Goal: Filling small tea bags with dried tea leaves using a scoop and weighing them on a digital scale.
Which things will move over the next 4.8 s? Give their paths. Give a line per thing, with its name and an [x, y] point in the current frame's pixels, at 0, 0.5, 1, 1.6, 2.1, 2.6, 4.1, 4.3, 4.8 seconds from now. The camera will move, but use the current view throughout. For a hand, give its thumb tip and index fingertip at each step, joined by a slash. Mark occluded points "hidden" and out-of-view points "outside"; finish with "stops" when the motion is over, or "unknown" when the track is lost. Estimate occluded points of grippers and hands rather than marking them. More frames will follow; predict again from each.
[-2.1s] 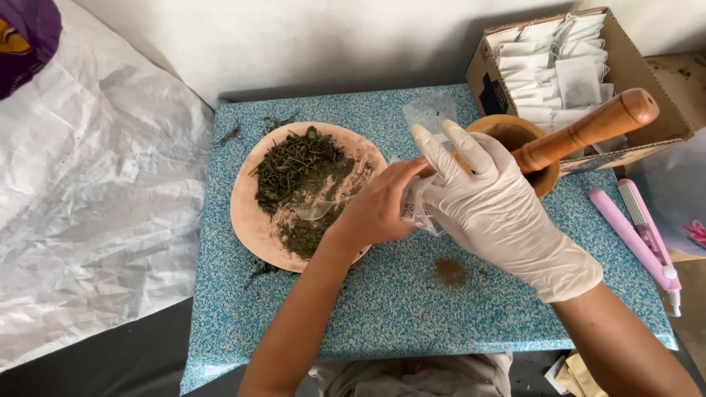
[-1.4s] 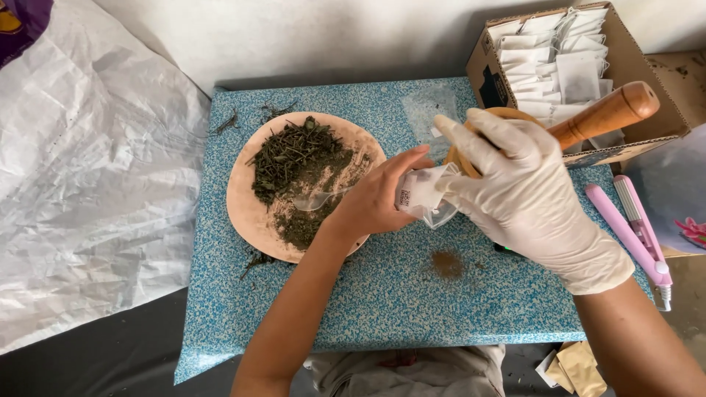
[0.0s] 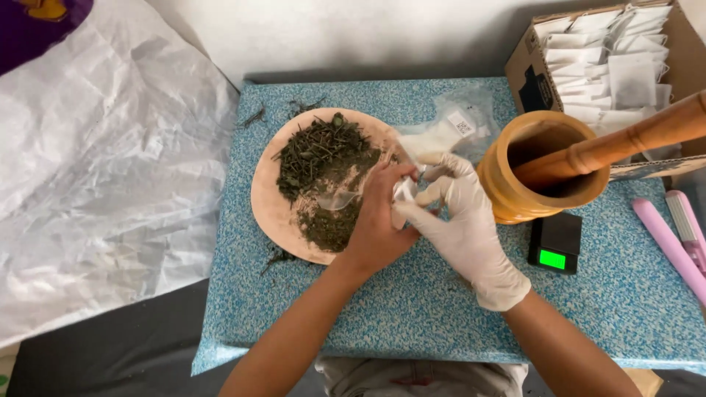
white drawstring tea bag: [404, 195] [400, 219] [403, 224] [404, 222] [401, 217] [391, 212] [289, 168] [290, 168] [302, 171]
clear plastic spoon: [343, 198] [343, 198] [343, 198] [343, 198] [343, 198] [343, 198] [349, 178] [376, 180] [376, 214]
left hand: [431, 214]/[413, 171] [433, 216]/[417, 204] [432, 227]/[422, 212] [427, 232]/[428, 208] [424, 228]/[426, 205] [403, 208]/[406, 192] [309, 153]/[293, 155] [311, 154]/[294, 157] [322, 161]/[306, 160]
right hand: [396, 205]/[398, 218] [397, 219]/[400, 222] [415, 214]/[413, 216] [427, 220]/[420, 209] [407, 243]/[406, 212] [401, 228]/[397, 213] [378, 181]/[378, 177] [405, 188]/[401, 178] [393, 210]/[415, 216]

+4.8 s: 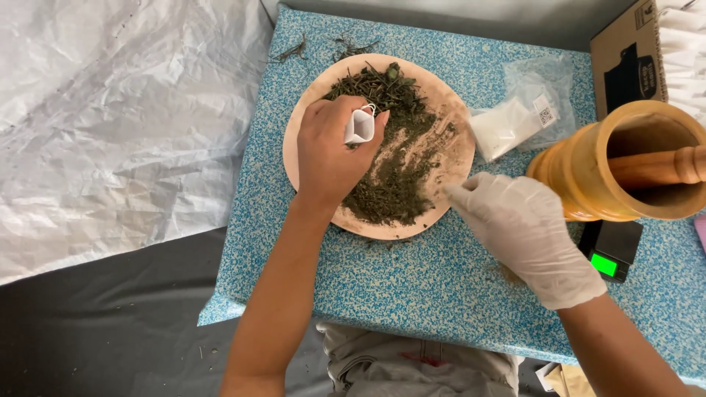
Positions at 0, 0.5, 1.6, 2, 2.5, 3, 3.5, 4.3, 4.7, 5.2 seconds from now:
white drawstring tea bag: [360, 127] [371, 128] [410, 164] [409, 163] [405, 152] [394, 155] [380, 139] [398, 145] [405, 154] [410, 151]
clear plastic spoon: [435, 190] [424, 191] [429, 156] [441, 150] [459, 139] [457, 153] [405, 182] [431, 139] [432, 150] [434, 143]
left hand: [386, 119]/[368, 114] [397, 119]/[383, 112] [412, 168]/[418, 151] [429, 155]/[419, 157] [430, 155]/[421, 135] [427, 149]/[419, 136] [410, 131]/[378, 93] [411, 152]/[409, 95] [412, 156]/[423, 104] [417, 161]/[421, 102]
right hand: [451, 188]/[475, 198] [440, 197]/[436, 181] [455, 169]/[455, 149] [431, 134]/[455, 160] [538, 146]/[583, 161] [470, 151]/[501, 153] [424, 174]/[413, 166] [474, 149]/[462, 135] [439, 145]/[496, 165] [510, 114]/[516, 145]

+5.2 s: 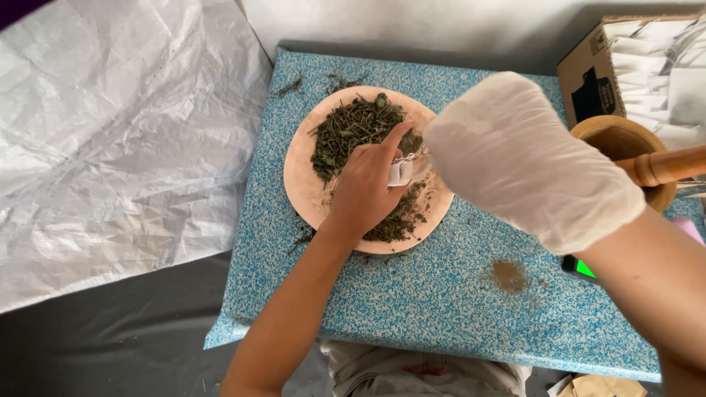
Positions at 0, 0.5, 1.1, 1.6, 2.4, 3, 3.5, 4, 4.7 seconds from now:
white drawstring tea bag: [400, 171] [382, 169] [460, 202] [403, 206] [414, 209] [450, 184] [451, 185] [463, 179] [463, 177]
clear plastic spoon: [420, 162] [398, 162] [378, 162] stops
left hand: [408, 180]/[407, 128] [413, 168]/[388, 117] [467, 202]/[476, 181] [412, 196]/[413, 185] [426, 201]/[429, 199] [440, 177]/[447, 175] [443, 178]/[447, 177] [455, 182]/[456, 174] [459, 191]/[461, 174]
right hand: [484, 134]/[492, 160] [424, 166]/[424, 139] [479, 173]/[484, 165] [427, 180]/[413, 162] [440, 205]/[444, 156] [508, 159]/[497, 166] [467, 181]/[469, 175] [453, 176]/[457, 169] [465, 181]/[474, 163]

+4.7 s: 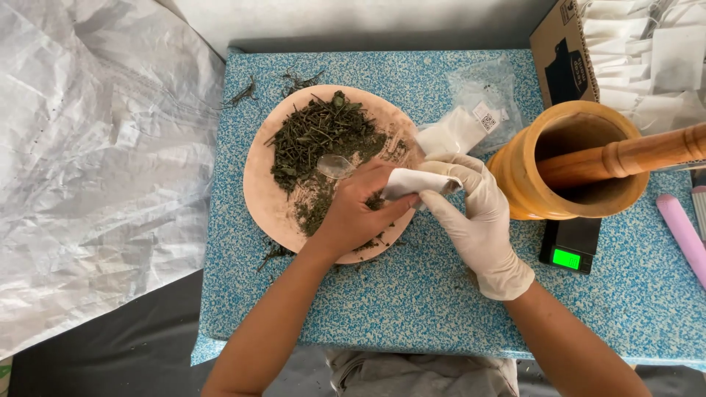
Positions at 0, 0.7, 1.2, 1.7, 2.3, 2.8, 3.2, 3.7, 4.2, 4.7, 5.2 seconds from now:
clear plastic pack of empty tea bags: [460, 129] [460, 129] [460, 129] [460, 129] [468, 109] [433, 134] [436, 171] [431, 186] [428, 188] [431, 187] [426, 179]
white drawstring tea bag: [417, 183] [442, 234] outside hidden hidden hidden hidden hidden hidden hidden hidden
left hand: [415, 198]/[416, 179] [447, 246]/[444, 236] [514, 276]/[528, 252] [407, 205]/[410, 179] [470, 138]/[462, 66] [450, 148]/[434, 107] [441, 182]/[461, 128] [439, 195]/[456, 123] [421, 199]/[457, 118] [431, 209]/[460, 120] [428, 206]/[446, 107]
right hand: [419, 188]/[426, 169] [444, 233]/[444, 220] outside [705, 81]/outside [620, 267]/[633, 243] [472, 149]/[472, 138] [460, 163]/[456, 141] [440, 177]/[453, 176] [445, 194]/[442, 179] [464, 186]/[468, 185] [502, 164]/[520, 154]

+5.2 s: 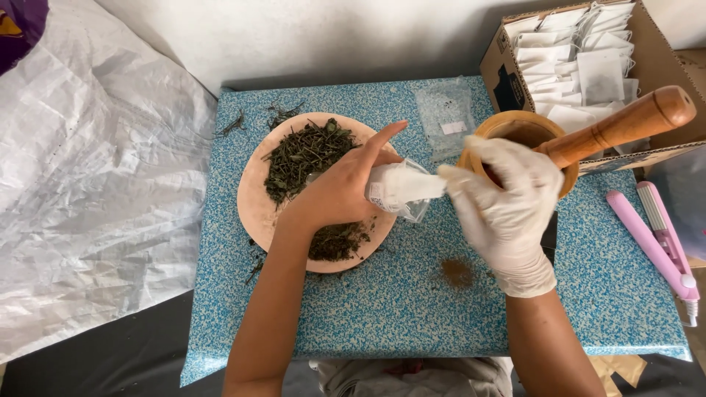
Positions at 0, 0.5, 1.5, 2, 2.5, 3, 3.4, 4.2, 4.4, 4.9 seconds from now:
clear plastic pack of empty tea bags: [393, 190] [438, 139] [401, 139] stops
white drawstring tea bag: [419, 185] [516, 137] [376, 156] [383, 175] [370, 174] [385, 175] [387, 175] [379, 197] [379, 194] [383, 185]
left hand: [397, 213]/[401, 126] [402, 136]/[448, 121] [394, 189]/[385, 178] [379, 186]/[378, 181] [383, 191]/[384, 186] [376, 188]/[380, 185] [376, 188]/[380, 187] [374, 197]/[374, 195] [374, 198]/[377, 196] [390, 206]/[392, 180]
right hand: [447, 167]/[456, 156] [558, 162]/[562, 159] [394, 172]/[394, 170] [384, 188]/[383, 182] [387, 186]/[389, 182] [389, 189]/[392, 186] [391, 188]/[395, 179] [395, 191]/[389, 187] [395, 192]/[383, 187] [408, 186]/[399, 194]

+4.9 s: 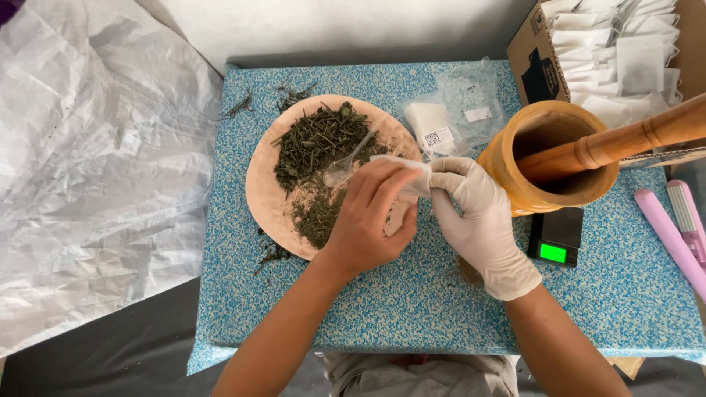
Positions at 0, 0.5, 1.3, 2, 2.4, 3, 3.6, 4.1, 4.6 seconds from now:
white drawstring tea bag: [408, 176] [400, 193] [405, 205] [399, 207] [403, 203] [396, 189] [342, 184] [238, 149] [232, 151]
clear plastic spoon: [345, 165] [345, 165] [345, 165] [345, 165] [345, 165] [345, 165] [345, 165] [344, 166] [318, 176]
left hand: [415, 199]/[421, 172] [417, 188]/[405, 170] [416, 200]/[419, 179] [411, 205]/[410, 189] [408, 201]/[414, 185] [355, 158]/[358, 139] [362, 163]/[356, 163] [256, 122]/[243, 133] [249, 126]/[238, 134]
right hand: [433, 177]/[423, 185] [416, 186]/[403, 189] [408, 192]/[400, 169] [419, 197]/[414, 203] [413, 196]/[416, 202] [414, 194]/[418, 182] [372, 192]/[369, 192] [357, 154]/[366, 152] [343, 171]/[328, 160]

